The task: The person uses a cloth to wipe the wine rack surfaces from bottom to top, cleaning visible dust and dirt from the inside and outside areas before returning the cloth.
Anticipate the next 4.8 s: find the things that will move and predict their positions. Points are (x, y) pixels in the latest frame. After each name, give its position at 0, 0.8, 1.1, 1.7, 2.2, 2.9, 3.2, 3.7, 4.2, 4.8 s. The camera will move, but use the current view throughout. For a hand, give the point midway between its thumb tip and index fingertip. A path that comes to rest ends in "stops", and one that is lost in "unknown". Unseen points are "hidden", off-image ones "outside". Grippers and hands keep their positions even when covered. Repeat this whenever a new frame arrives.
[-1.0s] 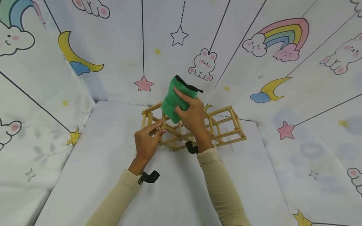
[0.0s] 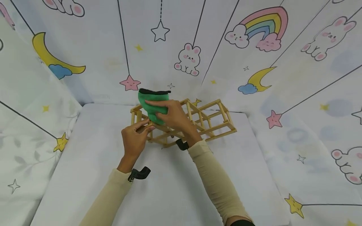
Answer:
green cloth with black trim: (154, 105) (166, 98) (171, 99) (169, 112) (146, 92) (128, 106) (127, 116) (133, 95) (218, 102) (226, 125)
left hand: (153, 122) (153, 121) (154, 121) (154, 122) (133, 128) (131, 132) (131, 132) (130, 131) (143, 125) (152, 112)
right hand: (154, 105) (166, 99) (169, 103) (168, 109) (143, 91) (129, 108) (128, 114) (131, 97) (217, 95) (227, 119)

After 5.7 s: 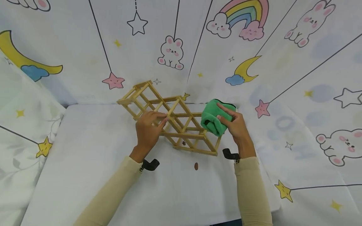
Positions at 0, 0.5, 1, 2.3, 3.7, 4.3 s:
green cloth with black trim: (217, 117) (207, 119) (181, 105) (206, 102) (216, 131) (218, 134)
wooden lattice wine rack: (171, 120) (174, 129) (172, 131) (155, 126) (158, 120) (158, 120)
left hand: (168, 116) (165, 127) (178, 151) (131, 134) (124, 116) (124, 116)
right hand: (219, 111) (207, 112) (180, 100) (208, 96) (216, 127) (219, 127)

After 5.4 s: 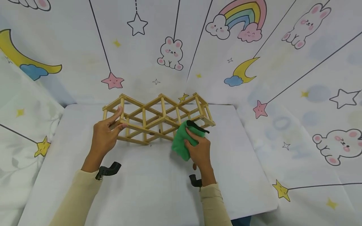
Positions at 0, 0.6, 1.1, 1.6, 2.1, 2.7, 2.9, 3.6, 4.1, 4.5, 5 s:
green cloth with black trim: hidden (175, 128) (171, 130) (166, 136) (155, 141) (155, 152) (157, 146) (149, 149) (156, 148) (128, 138) (115, 153)

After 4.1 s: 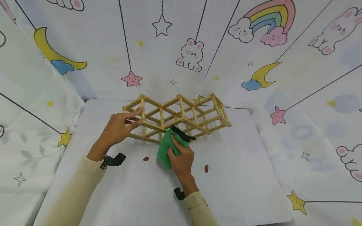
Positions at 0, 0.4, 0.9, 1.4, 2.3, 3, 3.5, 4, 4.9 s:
green cloth with black trim: (171, 148) (146, 136) (133, 149) (133, 144) (132, 147) (151, 150) (149, 152) (150, 148) (169, 147)
left hand: (142, 115) (144, 107) (146, 108) (146, 109) (147, 109) (147, 109) (148, 110) stops
right hand: (170, 140) (145, 135) (130, 142) (131, 139) (132, 144) (151, 144) (148, 147) (151, 145) (171, 143)

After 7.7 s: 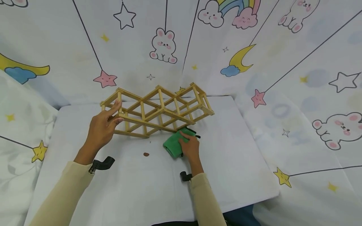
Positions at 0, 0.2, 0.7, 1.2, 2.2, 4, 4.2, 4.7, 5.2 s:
green cloth with black trim: hidden (185, 130) (168, 134) (171, 121) (200, 136) hidden (216, 76) (180, 96) (182, 98)

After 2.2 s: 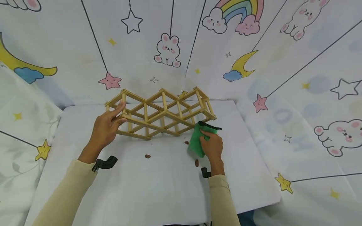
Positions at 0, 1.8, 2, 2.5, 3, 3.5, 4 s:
green cloth with black trim: (201, 139) hidden (218, 80) (183, 99) (185, 100) (173, 99) (174, 99)

